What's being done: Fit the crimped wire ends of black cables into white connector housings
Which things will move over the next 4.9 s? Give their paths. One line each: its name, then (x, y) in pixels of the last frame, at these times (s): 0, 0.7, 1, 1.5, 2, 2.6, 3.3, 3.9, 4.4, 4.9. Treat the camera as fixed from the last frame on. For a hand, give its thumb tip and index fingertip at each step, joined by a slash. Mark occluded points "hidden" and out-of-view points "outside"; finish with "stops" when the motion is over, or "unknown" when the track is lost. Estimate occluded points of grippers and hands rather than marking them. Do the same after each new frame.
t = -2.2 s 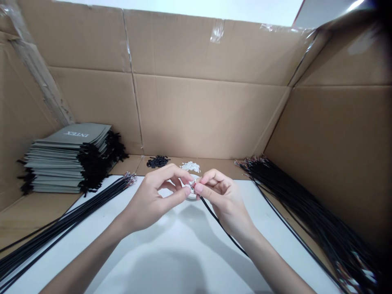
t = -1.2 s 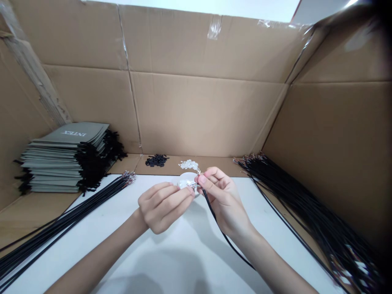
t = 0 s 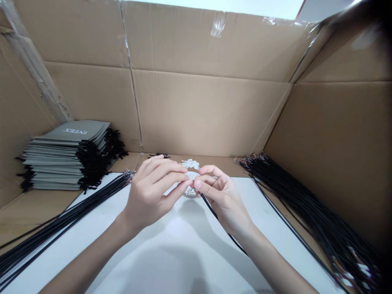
black cable with crimped wire ends: (213, 212) (217, 211) (217, 223) (218, 225) (219, 223) (213, 213) (212, 217) (214, 226) (215, 227) (210, 213)
white connector housing: (190, 180) (194, 186) (193, 186) (194, 184) (195, 184) (193, 185) (194, 187) (192, 182) stops
left hand: (185, 180)/(189, 183) (195, 185)/(188, 180) (196, 181)/(177, 176) (195, 178)/(176, 176) (196, 178)/(175, 177) (192, 180)/(170, 181) (190, 183)/(172, 190) (187, 182)/(194, 181) (192, 187)/(194, 191) (187, 183)/(193, 182)
right hand: (195, 181)/(200, 175) (201, 180)/(216, 168) (199, 184)/(214, 174) (199, 183)/(214, 176) (199, 183)/(216, 178) (200, 183)/(224, 185) (197, 183)/(220, 187) (196, 181)/(205, 182) (197, 176)/(204, 180) (196, 178)/(208, 183)

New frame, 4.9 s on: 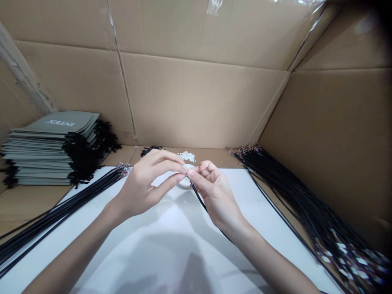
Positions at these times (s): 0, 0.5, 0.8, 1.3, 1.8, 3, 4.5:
black cable with crimped wire ends: (203, 204) (200, 194) (198, 193) (199, 179) (201, 180) (210, 218) (209, 226)
white connector housing: (186, 171) (184, 170) (183, 172) (182, 173) hidden hidden (186, 180)
left hand: (180, 175)/(186, 174) (177, 172)/(181, 175) (177, 173)/(178, 175) (178, 172)/(178, 174) (177, 169)/(178, 174) (177, 173)/(181, 178) (187, 178)/(187, 191)
right hand: (189, 170)/(201, 174) (189, 170)/(199, 176) (189, 173)/(192, 179) (189, 174)/(181, 176) (181, 177)/(178, 176) (179, 177)/(179, 187) (189, 186)/(192, 196)

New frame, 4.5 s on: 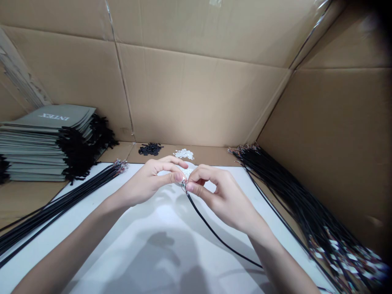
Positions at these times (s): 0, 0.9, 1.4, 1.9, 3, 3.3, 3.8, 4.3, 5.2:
left hand: (186, 176)/(185, 188) (189, 179)/(188, 185) (190, 176)/(188, 188) (190, 173)/(190, 184) (188, 173)/(186, 180) (188, 173)/(185, 181) (188, 170)/(182, 184) (190, 174)/(186, 188) (191, 174)/(190, 189)
right hand: (187, 184)/(190, 195) (190, 187)/(193, 196) (188, 185)/(194, 196) (185, 185)/(194, 194) (185, 180)/(191, 191) (184, 180)/(191, 189) (190, 180)/(198, 192) (191, 186)/(197, 197) (186, 187)/(193, 197)

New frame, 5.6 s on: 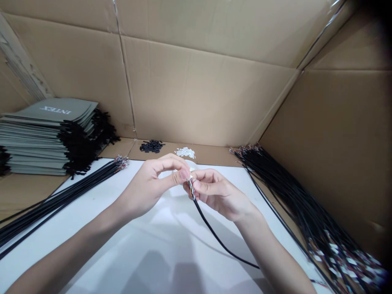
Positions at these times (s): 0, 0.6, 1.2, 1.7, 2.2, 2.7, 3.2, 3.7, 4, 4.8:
black cable with crimped wire ends: (209, 226) (209, 226) (209, 226) (214, 218) (207, 216) (210, 219) (218, 215) (199, 168) (199, 167) (195, 171)
white connector housing: (190, 175) (188, 174) (189, 176) (192, 175) (193, 182) (193, 188) (186, 176) (191, 165) (192, 162) (188, 170)
left hand: (194, 171)/(190, 186) (191, 171)/(186, 182) (193, 174)/(187, 184) (194, 171)/(191, 178) (193, 179)/(192, 183) (194, 185)/(193, 189) (186, 172)/(186, 176) (185, 167)/(184, 160) (189, 169)/(187, 169) (188, 175)/(192, 169)
right hand: (191, 184)/(196, 194) (190, 183)/(195, 193) (187, 184)/(197, 196) (192, 175)/(196, 189) (192, 183)/(197, 196) (192, 186)/(197, 198) (191, 174)/(183, 184) (193, 174)/(190, 184) (195, 170)/(191, 178) (194, 174)/(189, 178)

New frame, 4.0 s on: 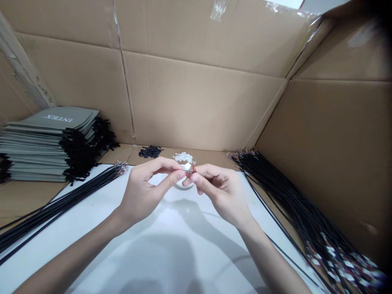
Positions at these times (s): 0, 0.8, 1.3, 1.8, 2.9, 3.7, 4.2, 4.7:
black cable with crimped wire ends: (194, 171) (190, 176) (185, 177) (185, 180) (212, 223) (210, 220) (198, 193) (184, 183)
white connector housing: (187, 167) (183, 175) (181, 176) (182, 180) (188, 194) (183, 180) (182, 178) (177, 183)
left hand: (184, 174)/(182, 173) (184, 179)/(187, 173) (182, 178)/(185, 180) (180, 179)/(183, 183) (183, 197)/(188, 200) (180, 184)/(183, 185) (180, 177)/(185, 168) (172, 176)/(173, 183)
right hand: (190, 175)/(186, 183) (189, 179)/(185, 182) (187, 176)/(183, 175) (186, 179)/(184, 181) (189, 190)/(194, 197) (187, 172)/(187, 182) (186, 169)/(188, 176) (180, 175)/(181, 179)

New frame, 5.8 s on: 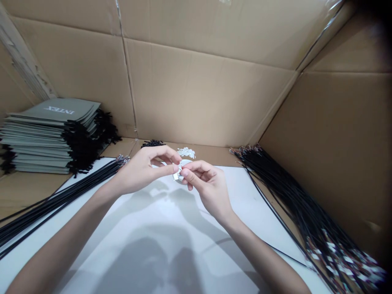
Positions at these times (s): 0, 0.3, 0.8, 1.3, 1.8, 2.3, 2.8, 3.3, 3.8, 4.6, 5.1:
black cable with crimped wire ends: (276, 249) (269, 243) (279, 252) (272, 245) (250, 223) (279, 250) (278, 245) (205, 182) (208, 169) (196, 174) (198, 174)
white connector housing: (176, 176) (176, 176) (179, 173) (178, 175) (176, 177) (181, 174) (187, 170) (188, 170) (188, 169) (189, 172) (192, 172)
left hand: (181, 165)/(180, 168) (181, 164)/(182, 169) (182, 161)/(182, 168) (184, 162)/(182, 171) (180, 163)/(182, 165) (180, 165)/(186, 168) (187, 167)/(184, 170) (186, 168)/(187, 170) (185, 168)/(188, 171) (191, 170)/(183, 164) (192, 171)/(183, 167)
right hand: (182, 170)/(182, 172) (182, 171)/(183, 173) (185, 167)/(186, 171) (185, 170)/(187, 173) (184, 174)/(184, 176) (186, 169)/(184, 172) (193, 169)/(193, 173) (193, 172)/(191, 177) (191, 171)/(191, 172) (196, 179)/(197, 185) (200, 178)/(201, 185)

